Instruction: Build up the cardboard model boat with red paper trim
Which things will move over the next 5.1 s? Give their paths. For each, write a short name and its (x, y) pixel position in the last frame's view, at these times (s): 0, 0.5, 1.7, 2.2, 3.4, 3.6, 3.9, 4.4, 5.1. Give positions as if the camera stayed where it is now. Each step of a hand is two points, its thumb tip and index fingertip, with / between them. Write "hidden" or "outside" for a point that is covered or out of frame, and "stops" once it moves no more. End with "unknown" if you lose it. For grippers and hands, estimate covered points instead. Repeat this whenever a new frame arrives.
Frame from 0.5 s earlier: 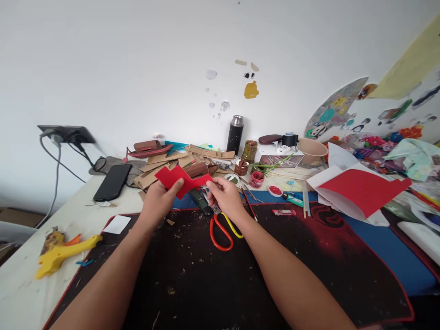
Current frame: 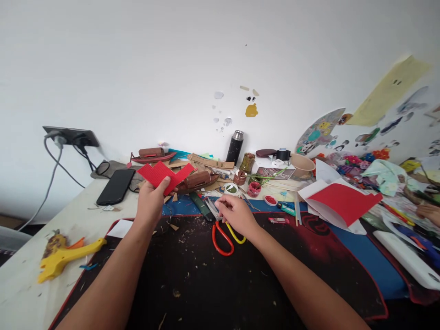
red corrugated paper sheet: (162, 175) (164, 176) (171, 179) (166, 176) (167, 175) (170, 176) (183, 181) stops
scissors with orange and yellow handles: (221, 225) (217, 226) (231, 216) (223, 211) (206, 214) (209, 214) (212, 214) stops
left hand: (171, 175)/(169, 178) (173, 177)/(172, 181) (180, 180)/(176, 183) (173, 178)/(167, 179) (175, 176)/(167, 181) (179, 177)/(172, 182) (192, 183)/(184, 189) stops
right hand: (214, 203)/(214, 207) (214, 236)/(216, 224) (234, 217)/(233, 217) (220, 204)/(203, 208) (203, 217)/(187, 212) (196, 216)/(189, 214) (194, 213)/(192, 215) (197, 209)/(195, 215) (197, 210)/(197, 217)

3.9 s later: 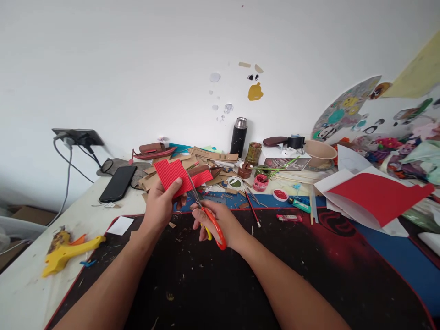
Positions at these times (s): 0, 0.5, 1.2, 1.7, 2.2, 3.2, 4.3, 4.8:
red corrugated paper sheet: (175, 176) (174, 176) (176, 176) (176, 177) (176, 177) (177, 179) (213, 197) hidden
left hand: (184, 178)/(177, 185) (185, 179)/(179, 185) (186, 180)/(179, 184) (187, 180)/(180, 186) (188, 179)/(181, 186) (188, 180)/(182, 187) (224, 215)/(217, 213) unknown
right hand: (186, 212)/(188, 213) (190, 208)/(191, 213) (189, 208)/(193, 215) (190, 209)/(197, 218) stops

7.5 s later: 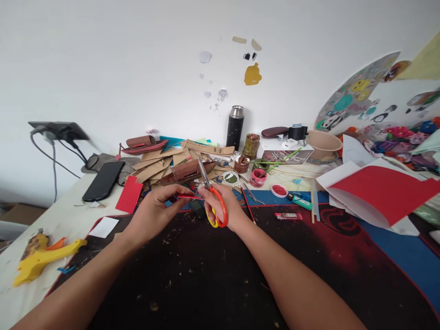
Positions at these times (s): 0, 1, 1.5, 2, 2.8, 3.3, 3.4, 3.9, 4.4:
small red paper piece with white back: (187, 196) (195, 186) (198, 193) (208, 182) (211, 178) (216, 178) stops
scissors with orange and yellow handles: (210, 192) (214, 191) (213, 192) (221, 187) (223, 185) stops
brown cardboard model boat: (187, 171) (187, 171) (187, 171) (187, 170) (190, 171) (196, 173) stops
left hand: (192, 197)/(192, 198) (194, 181)/(186, 192) (189, 177)/(183, 184) (181, 181)/(181, 165) (190, 184)/(177, 169) (198, 187)/(180, 170) (199, 188)/(182, 171) (202, 190)/(186, 173) (202, 190)/(186, 173)
right hand: (195, 188)/(205, 199) (199, 189)/(205, 193) (197, 193)/(205, 196) (207, 182)/(215, 190) (212, 180)/(218, 188) stops

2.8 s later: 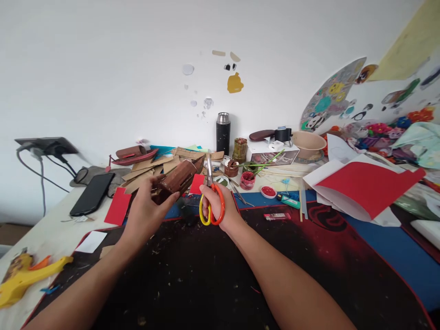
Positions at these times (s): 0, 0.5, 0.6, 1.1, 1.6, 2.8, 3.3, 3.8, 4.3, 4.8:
small red paper piece with white back: (197, 184) (202, 183) (203, 183) (203, 183) (202, 183) (196, 187) (188, 192) (180, 198) (151, 176) (142, 175)
scissors with orange and yellow handles: (210, 190) (213, 189) (214, 189) (213, 190) (212, 190) (208, 193) (204, 196) (198, 202) (190, 206) (185, 213)
brown cardboard model boat: (177, 179) (184, 180) (184, 180) (186, 181) (186, 181) (179, 175) (175, 176) (169, 177) stops
left hand: (178, 191)/(165, 177) (186, 194)/(168, 178) (187, 194)/(170, 179) (190, 196)/(173, 180) (190, 196)/(174, 180) (180, 187)/(170, 174) (171, 184)/(171, 179) (182, 201)/(178, 208) (156, 178)/(149, 190) (145, 176)/(141, 187)
right hand: (198, 185)/(205, 194) (201, 183)/(207, 191) (201, 184)/(207, 191) (200, 184)/(206, 192) (200, 183)/(206, 193) (194, 187)/(200, 195) (186, 193)/(196, 198) (179, 201)/(191, 203) (179, 203)/(178, 210) (169, 210)/(173, 218)

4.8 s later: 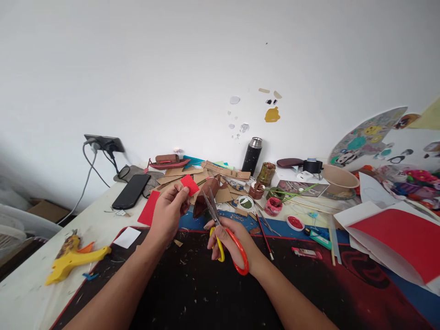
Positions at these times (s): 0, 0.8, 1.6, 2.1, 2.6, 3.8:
small red paper piece with white back: (190, 185) (204, 196) stops
left hand: (192, 186)/(184, 195) (208, 199)/(195, 205) stops
right hand: (213, 224)/(205, 230) (209, 224)/(212, 235) (209, 224)/(215, 236) stops

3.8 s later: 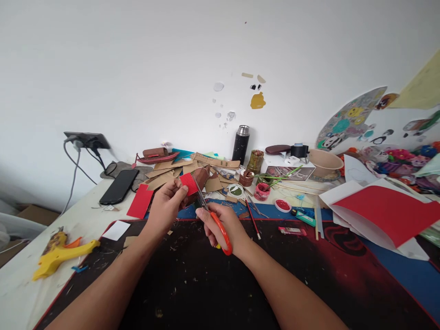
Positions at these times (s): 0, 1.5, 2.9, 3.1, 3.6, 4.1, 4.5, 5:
small red paper piece with white back: (189, 184) (188, 185) (187, 186) (186, 186) (188, 187) (192, 190) stops
left hand: (192, 186)/(182, 193) (190, 186)/(181, 193) (190, 188)/(180, 195) (189, 188)/(179, 194) (191, 190)/(180, 195) (196, 192)/(186, 198) (195, 191)/(185, 199) (198, 194)/(187, 201)
right hand: (191, 211)/(204, 224) (191, 209)/(205, 224) (189, 214)/(201, 225) (190, 213)/(196, 222) (189, 218)/(194, 222) (193, 207)/(200, 222) stops

